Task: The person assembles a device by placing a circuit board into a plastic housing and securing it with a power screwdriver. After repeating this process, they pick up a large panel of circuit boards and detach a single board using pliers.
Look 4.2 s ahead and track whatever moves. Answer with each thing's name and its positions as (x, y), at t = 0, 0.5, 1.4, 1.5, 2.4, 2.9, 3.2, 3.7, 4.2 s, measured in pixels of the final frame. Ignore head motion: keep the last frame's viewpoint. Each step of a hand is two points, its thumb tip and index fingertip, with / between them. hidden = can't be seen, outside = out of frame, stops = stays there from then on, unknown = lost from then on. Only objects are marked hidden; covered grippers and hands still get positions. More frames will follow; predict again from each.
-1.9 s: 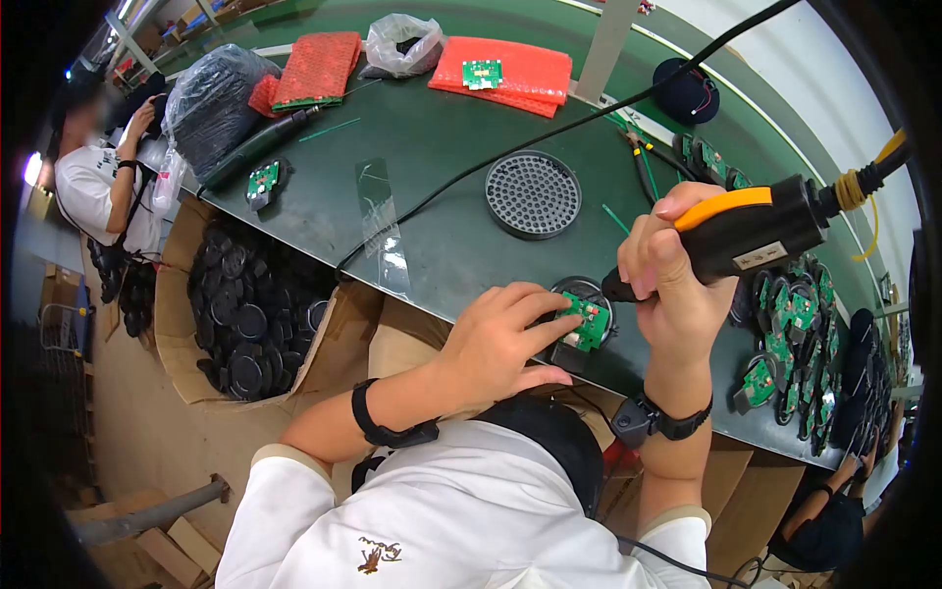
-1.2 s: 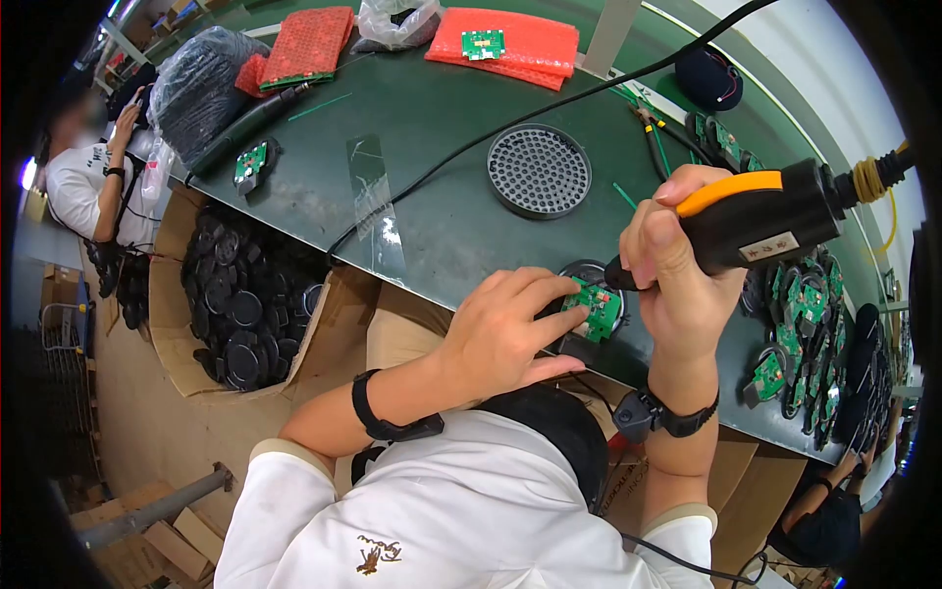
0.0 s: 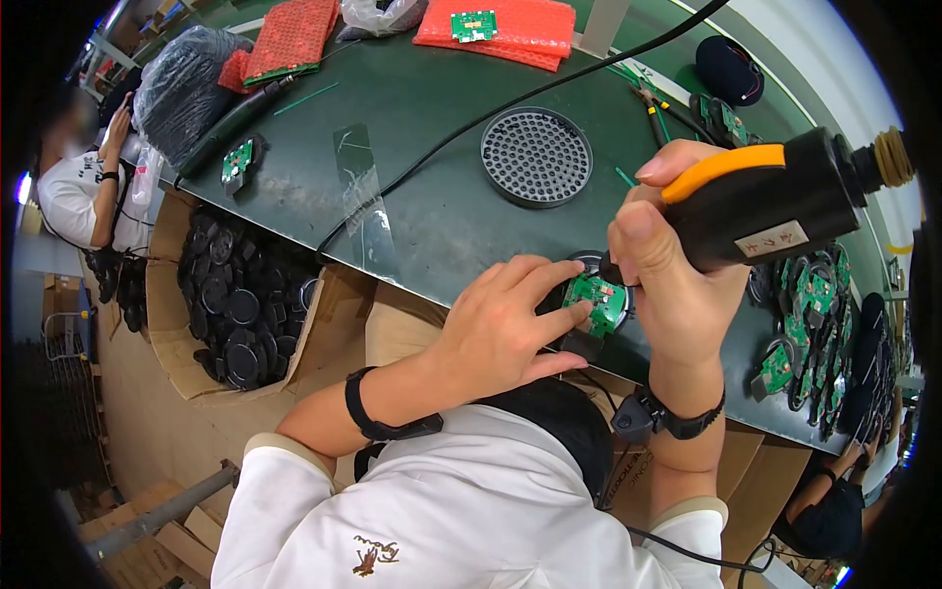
black and orange power screwdriver: (758, 202) (754, 220) (841, 86) (845, 97) (776, 33) stops
black housing with green board fitted: (592, 302) (591, 304) (595, 313) (597, 308) (641, 352) (852, 419) (848, 409) hidden hidden
left hand: (573, 367)/(583, 308) (571, 363)/(582, 307) (576, 338)/(591, 301) (583, 326)/(591, 291) (611, 369)/(632, 335) (551, 282)/(570, 274) (550, 282)/(568, 273) (553, 281)/(569, 272) (541, 294)/(552, 279)
right hand: (614, 205)/(649, 159) (601, 223)/(651, 189) (835, 125)/(826, 86) (785, 202)/(808, 158) (655, 360)/(677, 348) (838, 428)/(835, 434) (845, 411)/(844, 417) (852, 388)/(855, 386) (672, 337)/(675, 332)

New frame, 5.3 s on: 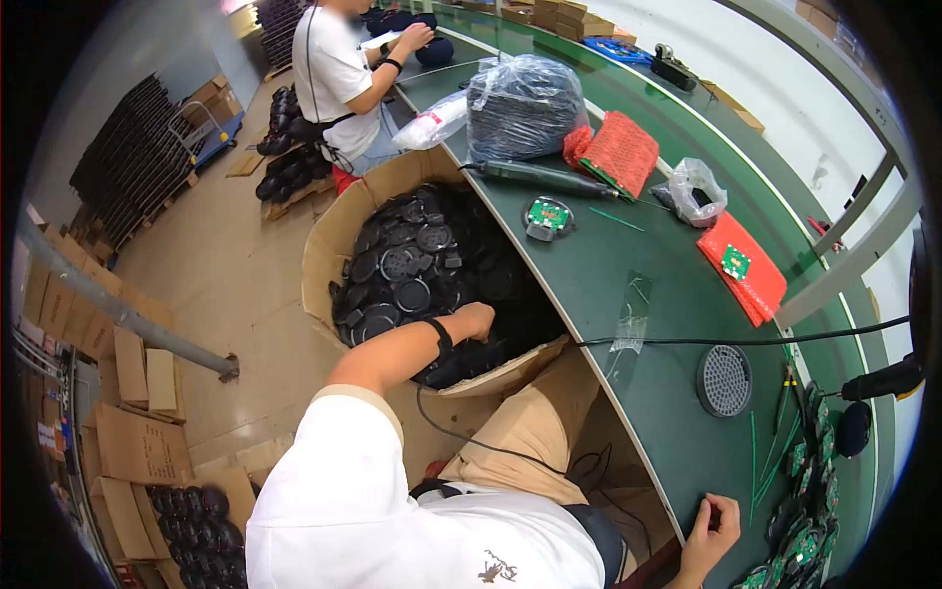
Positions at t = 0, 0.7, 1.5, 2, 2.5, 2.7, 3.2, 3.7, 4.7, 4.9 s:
round black plastic housing: hidden hidden (475, 324) (497, 308) (689, 425) (724, 473) (732, 487) (722, 484) (715, 499) (715, 499)
green circuit board: (734, 264) (734, 264) (734, 264) (734, 264) (734, 264) (734, 264) (736, 255) (685, 441) (717, 481) (716, 483)
left hand: (484, 345)/(481, 330) (510, 324)/(517, 319) (480, 315)/(474, 310) (493, 290)/(492, 288) (645, 364)/(655, 355) (708, 286)/(710, 275) (733, 263)/(726, 238) (685, 446)/(692, 428) (710, 476)/(725, 458) (709, 479)/(724, 458)
right hand: (709, 504)/(709, 501) (709, 503)/(711, 501) (707, 504)/(711, 501) (631, 447)/(633, 441) (689, 438)/(690, 431) (730, 476)/(727, 474) (712, 510)/(728, 496) (694, 509)/(731, 484) (718, 495)/(739, 473) (717, 497)/(737, 477)

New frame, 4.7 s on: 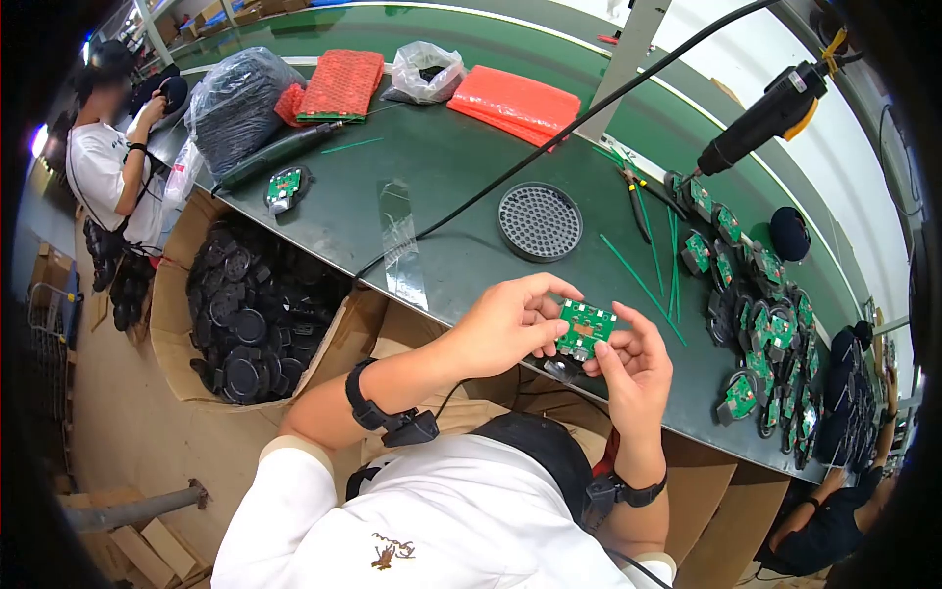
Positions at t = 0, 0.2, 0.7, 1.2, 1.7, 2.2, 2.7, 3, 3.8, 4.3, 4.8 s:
round black plastic housing: (568, 362) (568, 362) (568, 362) (568, 362) (578, 341) stops
left hand: (566, 330)/(578, 301) (569, 333)/(578, 302) (573, 363)/(607, 310) (563, 365)/(600, 304) (545, 381)/(575, 304) (546, 381)/(574, 321) (545, 382)/(566, 332) (541, 377)/(564, 334) stops
right hand: (597, 344)/(611, 307) (601, 346)/(614, 312) (607, 348)/(613, 314) (596, 362)/(610, 327) (595, 365)/(603, 339) (592, 367)/(596, 339) (589, 367)/(584, 353) stops

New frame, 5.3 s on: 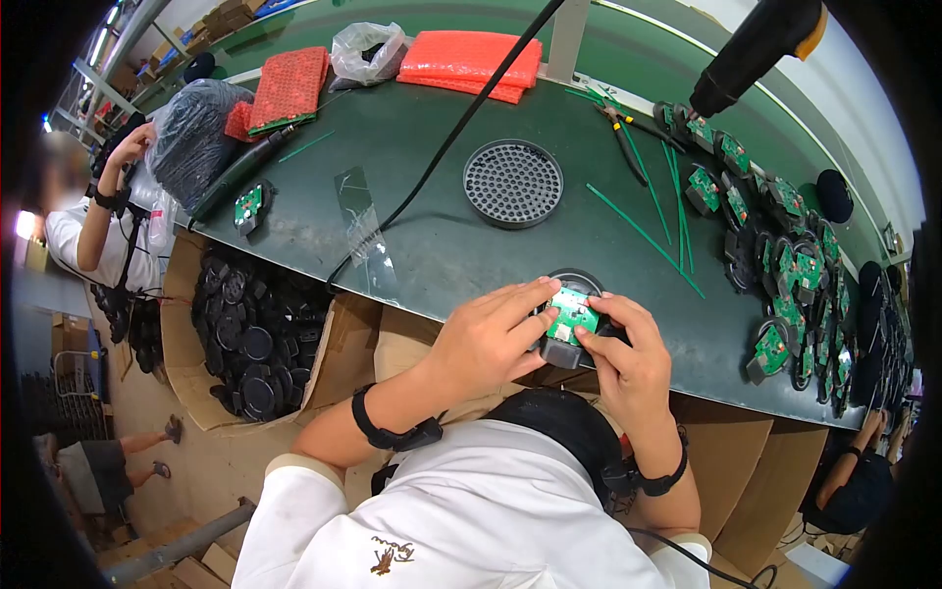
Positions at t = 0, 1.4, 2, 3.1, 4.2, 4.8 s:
round black plastic housing: (568, 318) (589, 310) (592, 313) (588, 317) (552, 316) (552, 316)
green circuit board: (571, 315) (588, 295) (593, 300) hidden (553, 317) (554, 317)
left hand: (531, 346)/(549, 313) (568, 317)/(575, 283) (567, 316)/(591, 274) (568, 317)/(586, 286) (550, 378)/(542, 314) (546, 380)/(541, 317)
right hand: (592, 344)/(583, 331) (593, 320)/(598, 293) (593, 324)/(599, 294) (596, 320)/(597, 294) (578, 356)/(565, 319) (574, 298)/(593, 302)

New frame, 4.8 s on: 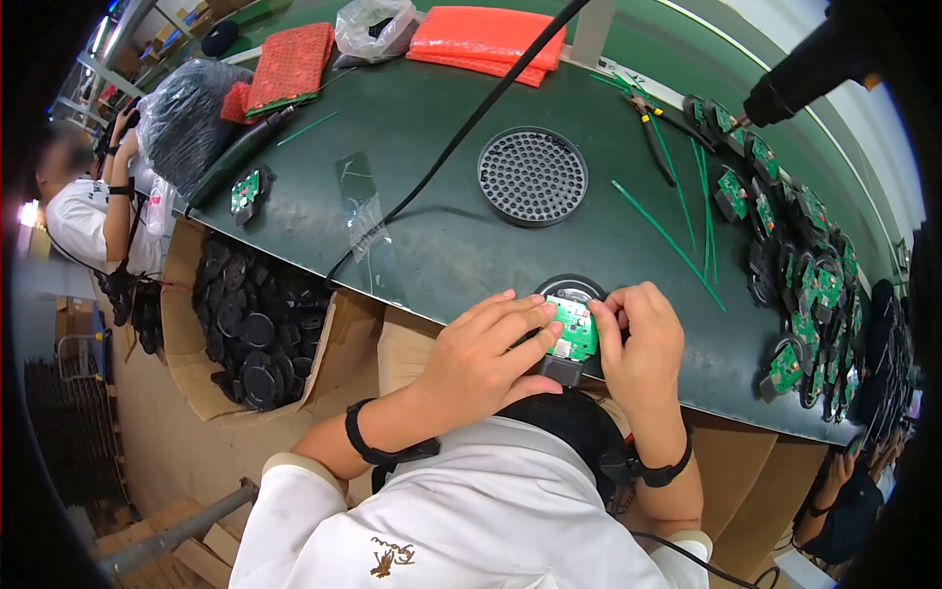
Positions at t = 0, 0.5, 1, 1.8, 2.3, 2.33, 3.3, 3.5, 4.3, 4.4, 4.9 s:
round black plastic housing: (570, 327) (574, 315) (576, 315) (574, 317) (575, 316) (575, 315) (576, 315) (576, 315) (621, 322) (623, 328) (626, 339)
green circuit board: (571, 328) (574, 317) (576, 317) (574, 317) (573, 318) (574, 317) (577, 317) (577, 317) (630, 303) (633, 308) (632, 320)
left hand: (559, 395)/(558, 329) (566, 382)/(566, 315) (562, 382)/(567, 318) (566, 382)/(570, 316) (565, 389)/(573, 331) (565, 389)/(572, 333) (567, 389)/(573, 328) (567, 386)/(572, 327) (599, 338)/(616, 289) (601, 345)/(621, 297) (600, 355)/(616, 306)
right hand: (594, 308)/(613, 314) (599, 293)/(619, 311) (599, 295)/(618, 311) (600, 296)/(618, 300) (601, 302)/(619, 300) (602, 302)/(619, 300) (607, 299)/(621, 301) (608, 299)/(622, 303) (639, 325)/(648, 302) (641, 329)/(651, 308) (641, 344)/(652, 322)

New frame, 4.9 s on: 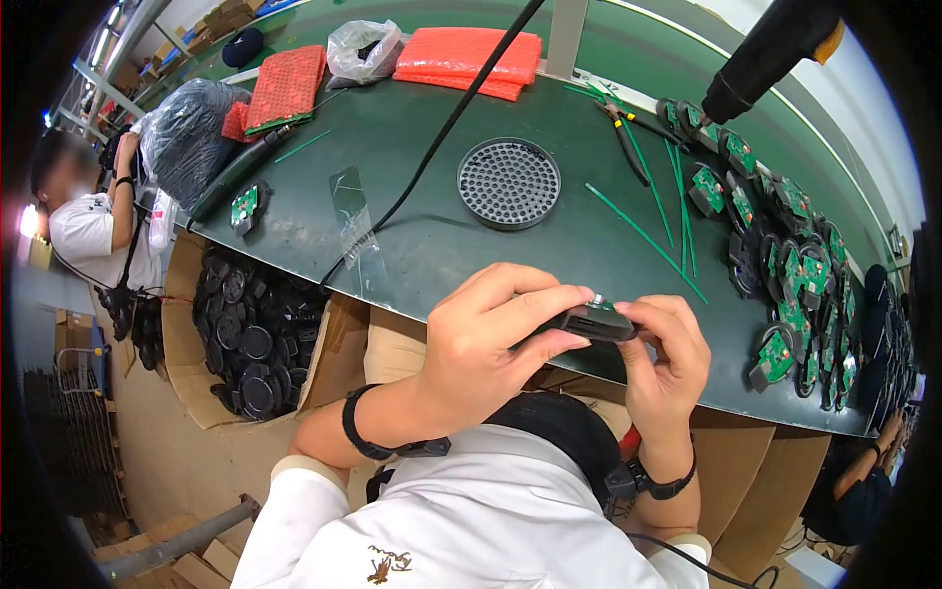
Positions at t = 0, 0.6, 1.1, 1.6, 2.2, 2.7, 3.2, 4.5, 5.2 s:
black and orange power screwdriver: (771, 53) (771, 53) (771, 53) (771, 53) (771, 53) (771, 53) (771, 53) (813, 43) (868, 98)
round black plastic housing: (596, 324) (596, 325) (594, 323) (562, 303) stops
green circuit board: (601, 305) (599, 304) (597, 303) (562, 302) stops
left hand: (571, 339)/(580, 289) (572, 341)/(580, 293) (568, 339)/(578, 293) (542, 361)/(548, 310) (547, 361)/(547, 299) (546, 360)/(536, 297) (546, 358)/(536, 290) (529, 221)/(532, 215) (377, 58)/(377, 57)

